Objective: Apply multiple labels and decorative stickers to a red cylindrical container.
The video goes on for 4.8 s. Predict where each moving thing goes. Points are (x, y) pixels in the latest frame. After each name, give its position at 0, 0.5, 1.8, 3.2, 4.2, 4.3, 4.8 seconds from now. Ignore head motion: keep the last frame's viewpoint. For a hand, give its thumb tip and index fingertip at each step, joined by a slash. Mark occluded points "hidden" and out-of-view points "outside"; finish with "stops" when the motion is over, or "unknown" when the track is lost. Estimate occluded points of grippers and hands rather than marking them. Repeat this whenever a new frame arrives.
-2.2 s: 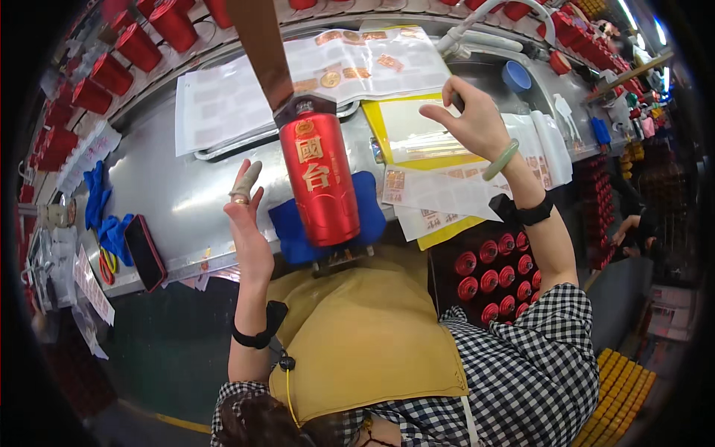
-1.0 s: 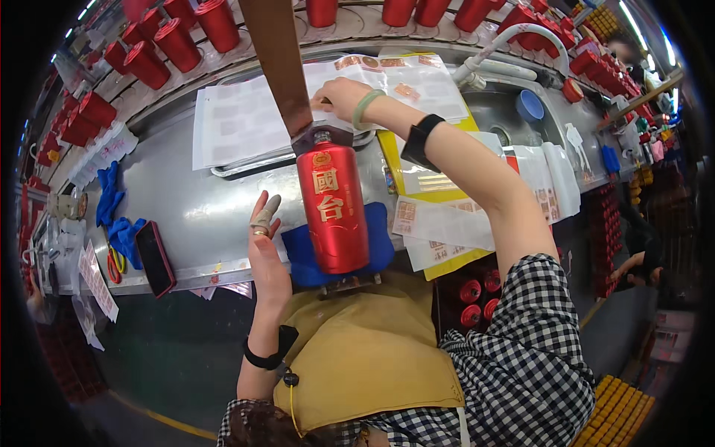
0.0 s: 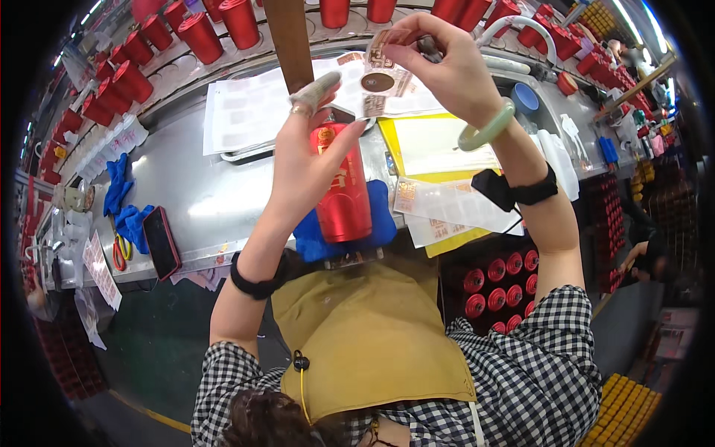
gold label strip with round emblem: (378, 82) (385, 162) (348, 210) stops
dark scraper card: (428, 47) (428, 118) (400, 195) stops
left hand: (355, 126)/(332, 80) (360, 155)/(363, 108) (320, 210)/(319, 186) (320, 208)/(310, 185) unknown
right hand: (384, 53)/(386, 38) (394, 123)/(379, 97) (369, 206)/(378, 201) (368, 200)/(372, 199) stops

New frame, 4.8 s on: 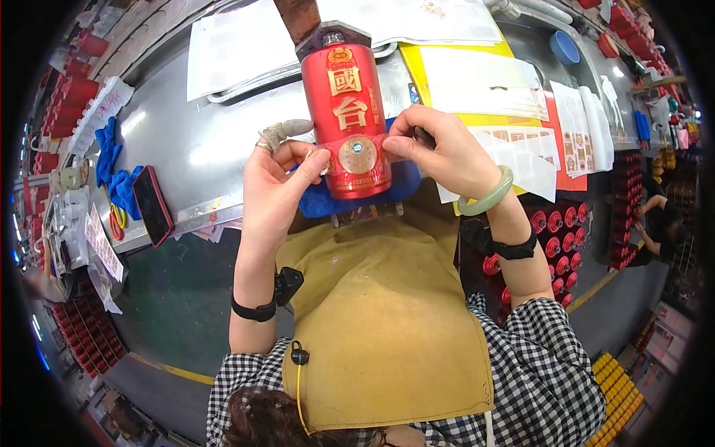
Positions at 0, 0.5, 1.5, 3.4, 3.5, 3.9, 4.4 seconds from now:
gold label strip with round emblem: (357, 154) (358, 155) (357, 154) (360, 156) (360, 156) (351, 139) (351, 156)
dark scraper card: (425, 137) (424, 137) (421, 136) (399, 174) (400, 174) (411, 161) (426, 145)
right hand: (386, 144)/(396, 142) (389, 142)/(393, 141) (391, 140)/(391, 142) (363, 192)/(391, 107) (363, 192)/(392, 108) (356, 194)/(391, 98) (381, 142)/(391, 110)

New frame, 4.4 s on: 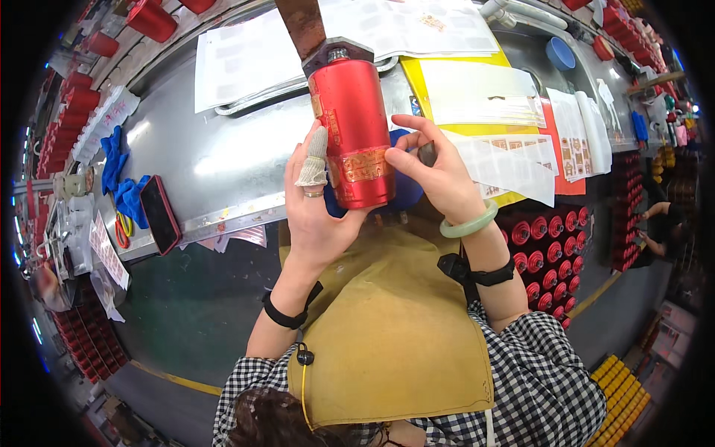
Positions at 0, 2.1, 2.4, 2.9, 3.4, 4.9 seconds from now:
dark scraper card: (427, 154) (414, 194) (417, 184) (427, 172) stops
left hand: (368, 194)/(324, 128) (342, 169)/(314, 116) stops
right hand: (384, 153)/(392, 122) (413, 170)/(406, 161) (402, 158)/(406, 152) (397, 160)/(415, 153) stops

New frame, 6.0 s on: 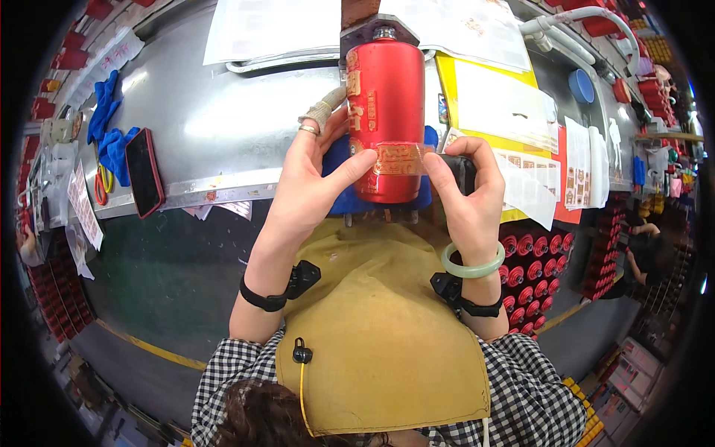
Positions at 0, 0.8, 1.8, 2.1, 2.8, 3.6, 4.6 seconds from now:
gold label strip with round emblem: (389, 158) (380, 159) (376, 159) stops
dark scraper card: (456, 177) (444, 171) (431, 180) (428, 166) (439, 166) (449, 166) (457, 175)
left hand: (375, 157)/(345, 93) (373, 155)/(342, 92) (372, 151)/(342, 89) (369, 151)/(336, 93) (394, 189)/(337, 104) (379, 186)/(338, 122) (398, 174)/(344, 93)
right hand: (427, 158)/(446, 155) (419, 156)/(435, 153) (431, 160)/(438, 146) (422, 155)/(435, 137) (423, 132)/(417, 117) (448, 145)/(454, 139) (427, 169)/(438, 154)

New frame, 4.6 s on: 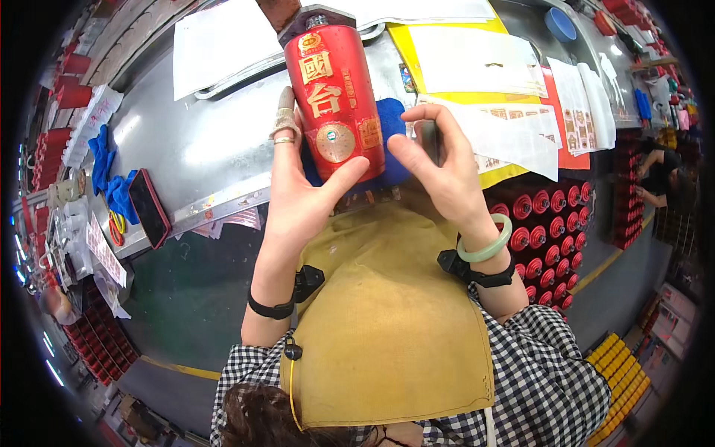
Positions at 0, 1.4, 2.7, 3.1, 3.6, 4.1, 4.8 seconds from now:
gold label strip with round emblem: (337, 142) (337, 141) (335, 142) (336, 141) (344, 139) (359, 135) (358, 136)
dark scraper card: (428, 141) (412, 145) (414, 146) (416, 144) (423, 166) (414, 151) (408, 168)
left hand: (361, 154)/(296, 91) (345, 156)/(297, 96) (365, 154)/(299, 92) (363, 198)/(341, 148) (351, 176)/(298, 123) (336, 167)/(292, 104) unknown
right hand: (393, 142)/(405, 125) (367, 157)/(377, 139) (374, 146)/(376, 138) (420, 125)/(412, 109) (422, 157)/(422, 139) (397, 142)/(393, 130) (387, 147)/(384, 138)

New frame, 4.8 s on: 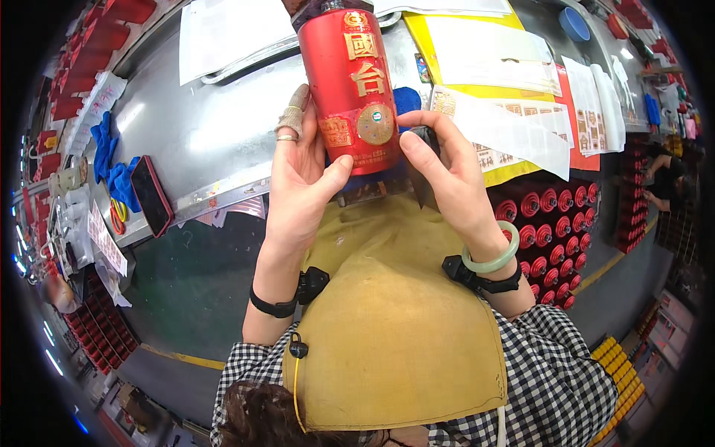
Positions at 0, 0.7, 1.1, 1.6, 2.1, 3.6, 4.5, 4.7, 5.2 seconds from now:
dark scraper card: (423, 160) (420, 159) (405, 162) (402, 167) (427, 162) (433, 166) (430, 167) (425, 162) (415, 167)
right hand: (403, 137)/(399, 128) (413, 141)/(406, 120) (400, 158)/(401, 132) (395, 163)/(394, 135) (415, 154)/(417, 129) (426, 153)/(431, 129) (419, 157)/(428, 131) (409, 161)/(418, 134) (399, 166)/(406, 140)

